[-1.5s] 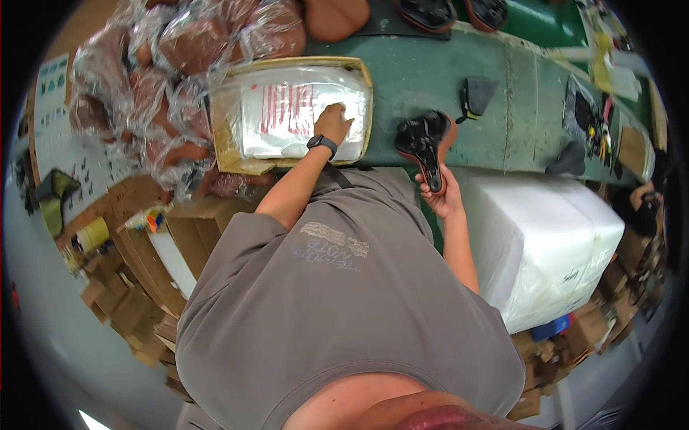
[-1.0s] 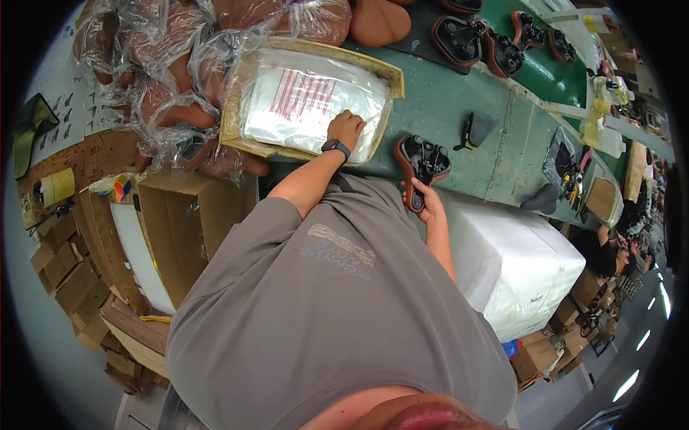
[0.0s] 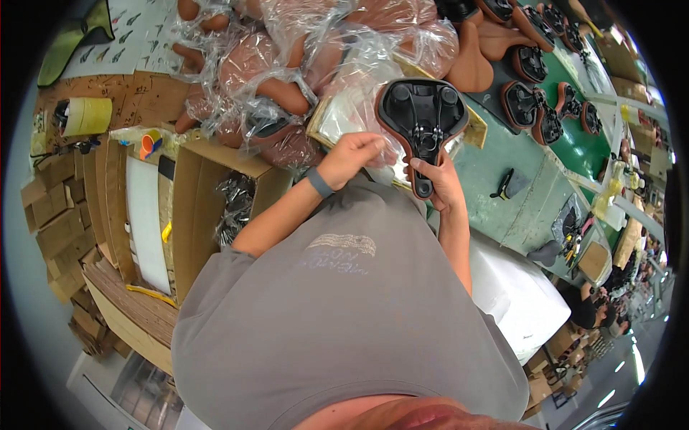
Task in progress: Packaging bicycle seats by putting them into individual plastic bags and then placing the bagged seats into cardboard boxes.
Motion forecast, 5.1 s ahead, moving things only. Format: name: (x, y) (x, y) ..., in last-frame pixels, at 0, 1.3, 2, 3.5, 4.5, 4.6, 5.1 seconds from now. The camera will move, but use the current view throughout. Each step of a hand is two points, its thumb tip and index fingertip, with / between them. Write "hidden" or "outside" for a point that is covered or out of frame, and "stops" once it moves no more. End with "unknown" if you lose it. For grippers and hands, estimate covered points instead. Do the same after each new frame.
brown bicycle seat: (422, 120) (387, 109) hidden (276, 133) outside stops
clear plastic bag: (361, 97) (284, 57) hidden (277, 143) outside stops
left hand: (381, 144)/(390, 147) (290, 82)/(295, 81) (252, 128)/(246, 121) (327, 208)/(308, 179) (263, 120)/(241, 114) (272, 104)/(242, 91) (435, 147)/(428, 145)
right hand: (417, 159)/(416, 148) (382, 149)/(408, 95) unknown

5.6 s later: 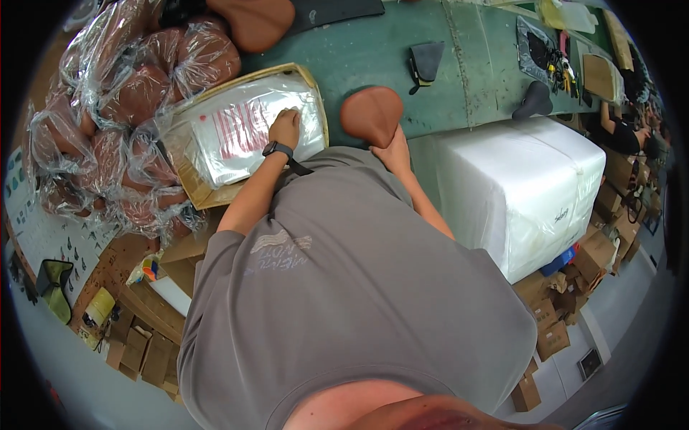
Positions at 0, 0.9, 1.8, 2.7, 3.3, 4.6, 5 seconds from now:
brown bicycle seat: (371, 114) (374, 114) (369, 114) (383, 120) (354, 104) (191, 275) (183, 279)
clear plastic bag: (253, 127) (253, 127) (253, 127) (253, 127) (246, 131) (215, 257) (216, 272)
left hand: (300, 116)/(297, 115) (377, 111)/(375, 84) (366, 101)/(360, 87) (307, 116)/(298, 117) (245, 143)/(251, 142) (219, 273)/(221, 267) (214, 285)/(218, 279)
right hand: (373, 145)/(398, 119) (371, 145)/(399, 122) (370, 146)/(398, 122) (391, 181)/(380, 151) (358, 166)/(347, 136) (213, 305)/(207, 280) (202, 305)/(199, 286)

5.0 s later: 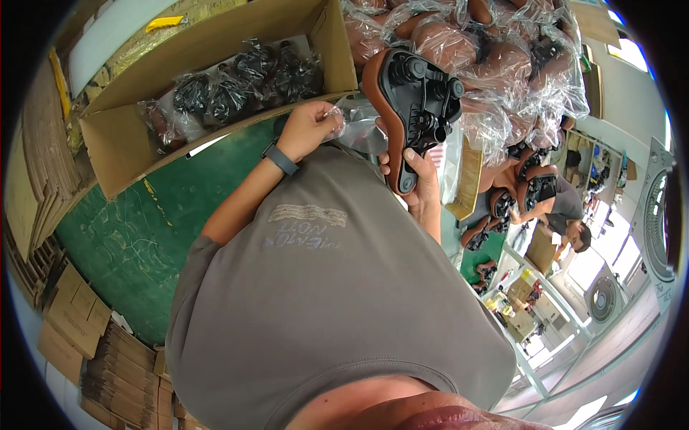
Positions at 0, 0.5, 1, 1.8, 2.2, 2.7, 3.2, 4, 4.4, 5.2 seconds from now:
brown bicycle seat: (413, 104) (360, 65) (433, 59) (292, 32) (164, 93) (155, 133) (178, 112) (174, 115) (157, 104) (158, 108)
clear plastic bag: (358, 124) (356, 106) (352, 86) (332, 37) (176, 98) (158, 136) (180, 114) (177, 115) (162, 103) (160, 114)
bagged brown bicycle seat: hidden hidden hidden (575, 95) (578, 78) (265, 55) (213, 120) (199, 125) (199, 116) (199, 116)
bagged brown bicycle seat: (444, 48) (444, 48) (444, 48) (444, 48) (444, 48) (444, 48) (444, 48) (444, 48) (448, 48) (374, 35)
left hand: (338, 112)/(342, 119) (351, 106)/(348, 101) (316, 85)/(329, 82) (389, 92)/(363, 64) (172, 148)/(180, 119) (146, 153)/(146, 150) (173, 131)/(171, 125) (180, 120)/(170, 114) (171, 90)/(152, 81) (363, 74)/(366, 67)
right hand: (410, 150)/(394, 125) (410, 126)/(383, 106) (461, 117)/(440, 96) (536, 84)/(560, 91) (547, 72)/(547, 77) (302, 74)/(293, 52) (211, 97)/(210, 98) (189, 93)/(189, 90) (421, 56)/(451, 67) (474, 72)/(480, 83)

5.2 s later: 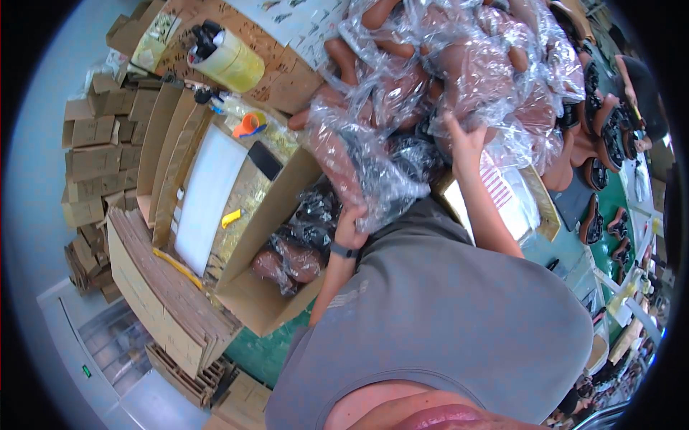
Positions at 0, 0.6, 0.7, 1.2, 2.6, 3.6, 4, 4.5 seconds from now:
bagged brown bicycle seat: (350, 163) (313, 219) (308, 225) (310, 216) (304, 220) stops
bagged brown bicycle seat: (476, 81) (420, 123) (370, 152) (346, 215) stops
bagged brown bicycle seat: hidden hidden hidden hidden (423, 182) (307, 195) (342, 171) (341, 171)
left hand: (364, 205)/(367, 191) (332, 244)/(330, 237) (329, 242)/(327, 239) (332, 232)/(321, 228) (372, 213)/(354, 172) (336, 256)/(313, 237) (324, 290)/(305, 278) (335, 287)/(321, 273)
right hand: (446, 114)/(467, 109) (434, 156)/(429, 144) (400, 202)/(392, 183) (343, 199)/(342, 199) (423, 160)/(411, 147) (321, 223)/(323, 214) (354, 194)/(365, 178) (351, 202)/(360, 184)

